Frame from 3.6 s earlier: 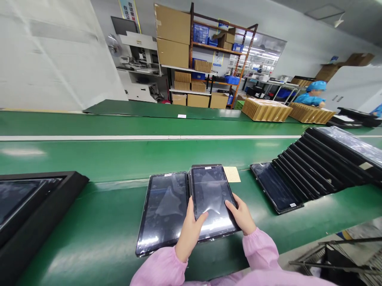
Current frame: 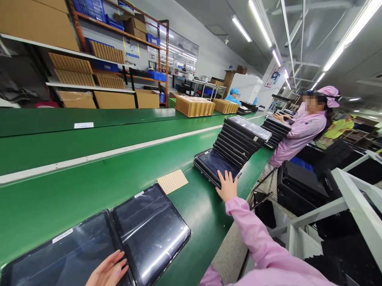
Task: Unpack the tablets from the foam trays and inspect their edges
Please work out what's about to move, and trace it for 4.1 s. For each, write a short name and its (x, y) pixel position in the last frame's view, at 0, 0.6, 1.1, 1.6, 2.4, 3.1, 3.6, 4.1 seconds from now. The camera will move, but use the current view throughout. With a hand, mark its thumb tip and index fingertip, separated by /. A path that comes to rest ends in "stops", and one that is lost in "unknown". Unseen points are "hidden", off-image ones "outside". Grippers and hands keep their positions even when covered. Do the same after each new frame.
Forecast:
clear protective film with label: (63, 259) (63, 259) (63, 259) (63, 259) outside outside hidden outside
right hand: (215, 188)/(216, 172) (217, 180)/(215, 165) (171, 206)/(169, 190) (84, 232)/(84, 224) (126, 235)/(122, 237) outside outside outside

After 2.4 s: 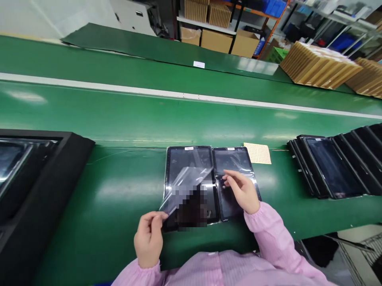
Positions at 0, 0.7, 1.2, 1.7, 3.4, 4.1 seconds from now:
clear protective film with label: (184, 189) (184, 185) (138, 245) (189, 181) (188, 186) (188, 186)
left hand: (159, 213)/(161, 218) (169, 217)/(161, 196) (173, 220)/(163, 196) (170, 218)/(163, 195) (221, 204)/(220, 184) (222, 201)/(210, 175)
right hand: (226, 176)/(219, 174) (199, 207)/(187, 202) (159, 284)/(171, 276) (210, 197)/(196, 192) (237, 157)/(237, 146) unknown

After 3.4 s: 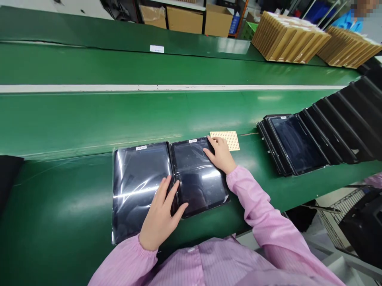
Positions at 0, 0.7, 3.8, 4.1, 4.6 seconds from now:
black tablet: (143, 189) (143, 189) hidden (148, 171) (190, 142)
black tablet: (199, 175) (199, 175) (210, 174) (171, 158) (194, 147)
clear protective film with label: (142, 191) (142, 191) hidden (146, 170) hidden
clear protective film with label: (199, 173) hidden (211, 172) (171, 158) (195, 146)
left hand: (183, 202)/(180, 181) (184, 199)/(165, 174) unknown

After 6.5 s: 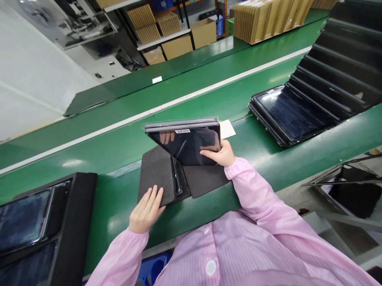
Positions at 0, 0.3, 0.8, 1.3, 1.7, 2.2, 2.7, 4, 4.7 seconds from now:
black tablet: (183, 140) (184, 139) (184, 139) (195, 131) (189, 155) (180, 141) (164, 150) (179, 134) (180, 144)
black tablet: (185, 145) (185, 144) (186, 144) (195, 136) (189, 161) (173, 147) (159, 154) (173, 139) (173, 147)
clear protective film with label: (185, 145) (185, 144) (186, 144) (195, 136) (189, 162) (172, 149) (158, 156) (170, 142) (170, 149)
left hand: (162, 203)/(163, 189) (170, 203)/(173, 191) (165, 197)/(165, 184) (154, 181)/(153, 164) (133, 151)/(165, 143) (119, 106)/(167, 116) (121, 97)/(159, 122) (143, 92)/(162, 116) (148, 93)/(168, 116)
right hand: (197, 153)/(199, 143) (196, 153)/(201, 144) (196, 153)/(201, 143) (195, 146)/(202, 141) (195, 162)/(199, 161) (178, 167)/(175, 142) (167, 182)/(165, 148) (192, 159)/(174, 142) (191, 175)/(177, 144)

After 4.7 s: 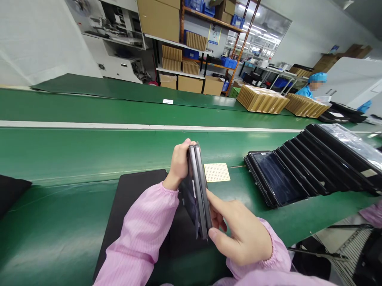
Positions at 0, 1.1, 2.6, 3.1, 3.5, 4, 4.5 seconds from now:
black tablet: (204, 191) (200, 183) (209, 208) (206, 208) (204, 198) (206, 191) (205, 190)
black tablet: (196, 192) (194, 185) (201, 209) (199, 207) (196, 198) (199, 192) (198, 190)
clear protective film with label: (192, 194) (190, 187) (195, 211) (194, 208) (192, 199) (194, 193) (195, 192)
left hand: (193, 136)/(196, 156) (187, 132)/(196, 154) (192, 157)/(204, 170) (188, 151)/(201, 167) (185, 144)/(200, 162) (187, 139)/(202, 157) (204, 151)/(210, 150)
right hand: (210, 234)/(194, 186) (204, 221)/(190, 182) (201, 223)/(211, 214) (196, 212)/(207, 205) (201, 193)/(205, 199) (205, 183)/(207, 192) (201, 182)/(206, 192)

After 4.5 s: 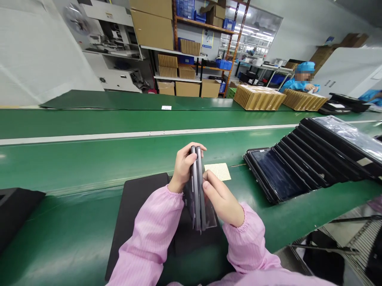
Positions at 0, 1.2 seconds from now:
black tablet: (201, 188) (213, 213)
black tablet: (195, 189) (206, 214)
clear protective film with label: (192, 191) (201, 215)
left hand: (198, 152)/(205, 151) (208, 175)/(209, 179)
right hand: (197, 181)/(203, 190) (202, 227)/(197, 189)

